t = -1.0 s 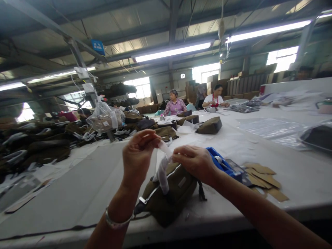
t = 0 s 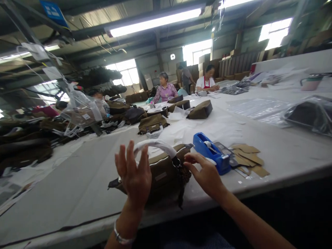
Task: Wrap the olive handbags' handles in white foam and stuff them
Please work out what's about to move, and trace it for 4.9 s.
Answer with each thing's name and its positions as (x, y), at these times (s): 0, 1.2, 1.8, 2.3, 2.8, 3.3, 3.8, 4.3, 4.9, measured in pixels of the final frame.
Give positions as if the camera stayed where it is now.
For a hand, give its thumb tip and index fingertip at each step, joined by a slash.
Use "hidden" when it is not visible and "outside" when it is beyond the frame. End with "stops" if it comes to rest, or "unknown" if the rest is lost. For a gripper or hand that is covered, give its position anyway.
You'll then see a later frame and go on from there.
leopard-print bag charm: (183, 176) (182, 174) (184, 171) (184, 171) (185, 171) (183, 169) (184, 172) (186, 173) (182, 170)
left hand: (149, 159)/(152, 148) (179, 179)/(180, 169) (191, 195)/(194, 196) (189, 193)/(192, 193) (178, 175)/(173, 167) (178, 174)/(174, 163) (179, 168)/(180, 164) (180, 169)/(180, 164) (180, 171)/(175, 163)
right hand: (185, 162)/(185, 157) (193, 164)/(189, 165) (216, 174)/(213, 174) (203, 187)/(197, 186) (198, 162)/(195, 161) (194, 162)/(191, 163) (190, 163)/(186, 163) (186, 166)/(184, 167) (186, 166)/(184, 166)

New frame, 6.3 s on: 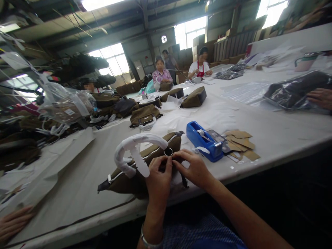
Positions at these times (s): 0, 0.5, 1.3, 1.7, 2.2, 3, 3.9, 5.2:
leopard-print bag charm: (174, 167) (176, 165) (177, 164) (176, 166) (174, 167) (173, 169) (174, 162) (167, 157)
left hand: (170, 158)/(170, 159) (159, 158)/(159, 157) (172, 161)/(177, 156) (175, 162)/(172, 155) (173, 163)/(170, 156) (173, 164)/(173, 161) (174, 167)/(166, 159) (173, 158)/(160, 151)
right hand: (174, 162)/(171, 159) (183, 158)/(181, 156) (184, 156)/(183, 154) (180, 157)/(179, 156) (178, 158)/(179, 156) (175, 163)/(174, 162) (179, 171)/(172, 155) (230, 90)/(235, 82)

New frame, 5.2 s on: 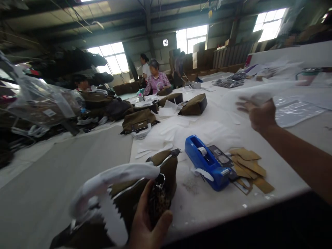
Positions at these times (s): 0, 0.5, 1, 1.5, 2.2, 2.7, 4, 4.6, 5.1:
leopard-print bag charm: (160, 199) (161, 216) (164, 242) (169, 231) (170, 222) (174, 228) (167, 217) hidden hidden
white foam sheet: (257, 93) (227, 230) outside outside (183, 240) outside outside outside (171, 248)
left hand: (168, 207)/(151, 182) (164, 218)/(158, 193) (165, 221)/(171, 223) (171, 226)/(178, 220) (175, 227)/(188, 232) (167, 246)/(173, 219) (173, 233)/(172, 215) (163, 227)/(157, 211) (162, 231)/(161, 211)
right hand: (241, 104)/(246, 96) outside/(223, 228) outside/(201, 243) (191, 237)/(178, 221) (175, 229)/(178, 231) (176, 229)/(167, 211) (176, 219)/(173, 215) (167, 214)/(170, 213) (166, 218)/(170, 215)

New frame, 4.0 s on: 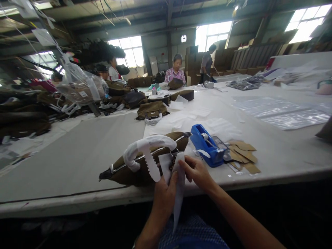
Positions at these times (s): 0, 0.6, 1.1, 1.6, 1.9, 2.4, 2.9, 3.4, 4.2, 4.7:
leopard-print bag charm: (173, 164) hidden hidden hidden (170, 196) hidden hidden hidden hidden hidden
white foam sheet: (176, 181) (175, 182) (174, 179) (173, 183) (171, 191) (170, 188) (172, 186) (171, 184) (169, 181) (170, 180)
left hand: (176, 171)/(176, 166) (171, 166)/(167, 159) (170, 169)/(170, 159) (164, 168)/(163, 161) (172, 167)/(172, 162) (173, 171)/(169, 161) (175, 169)/(169, 161) (176, 173)/(173, 171) stops
right hand: (179, 162)/(177, 165) (173, 161)/(175, 165) (173, 163)/(174, 166) (173, 159)/(173, 162) (173, 162)/(172, 163) (175, 159)/(176, 167) (172, 161)/(173, 164) (186, 153)/(184, 154) (224, 148)/(223, 149) (225, 163)/(223, 162)

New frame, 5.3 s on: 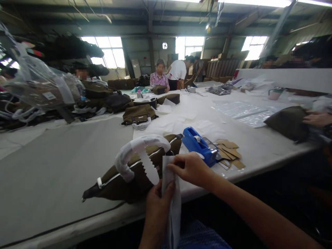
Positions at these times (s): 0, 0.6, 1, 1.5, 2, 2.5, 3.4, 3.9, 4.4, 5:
white foam sheet: (172, 197) (172, 198) (177, 199) (178, 187) (178, 190) (175, 193) (174, 190) (176, 190) (175, 192) (181, 192)
left hand: (175, 180)/(173, 178) (176, 182)/(176, 181) (178, 180)/(178, 177) (182, 178)/(179, 180) (180, 197)/(178, 189) (177, 205)/(173, 197) (177, 201)/(174, 196) (184, 207)/(178, 198) (180, 207)/(173, 195) (187, 208)/(175, 189)
right hand: (169, 167)/(175, 172) (178, 162)/(181, 175) (183, 172)/(179, 178) (184, 217)/(183, 211) (182, 207)/(181, 209) (207, 143)/(207, 146) (217, 158)/(218, 162) (180, 201)/(183, 206) (188, 188)/(189, 193) (196, 200)/(176, 199)

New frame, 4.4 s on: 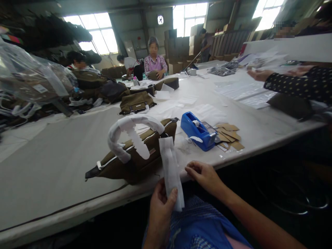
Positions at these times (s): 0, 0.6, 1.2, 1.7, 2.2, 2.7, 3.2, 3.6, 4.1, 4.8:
olive handbag with foam-wrapped handles: (135, 156) (135, 156) (135, 156) (135, 156) (135, 156) (135, 156) (135, 156) (134, 161) (135, 163) (132, 159)
white foam sheet: (172, 174) (178, 173) (172, 166) stops
brown cardboard tag: hidden hidden (229, 130) (227, 128) (276, 100) (239, 139) (178, 203) (153, 182) (155, 183) hidden
left hand: (176, 186)/(171, 176) (182, 187)/(173, 171) (166, 180)/(158, 172) unknown
right hand: (185, 169)/(186, 174) (190, 179)/(173, 180) (225, 125)/(221, 125) (228, 123)/(225, 125) (254, 107)/(248, 108) (221, 159)/(211, 160) (161, 194)/(163, 195) (135, 154)/(135, 157) (136, 165)/(127, 162) (142, 174)/(133, 174)

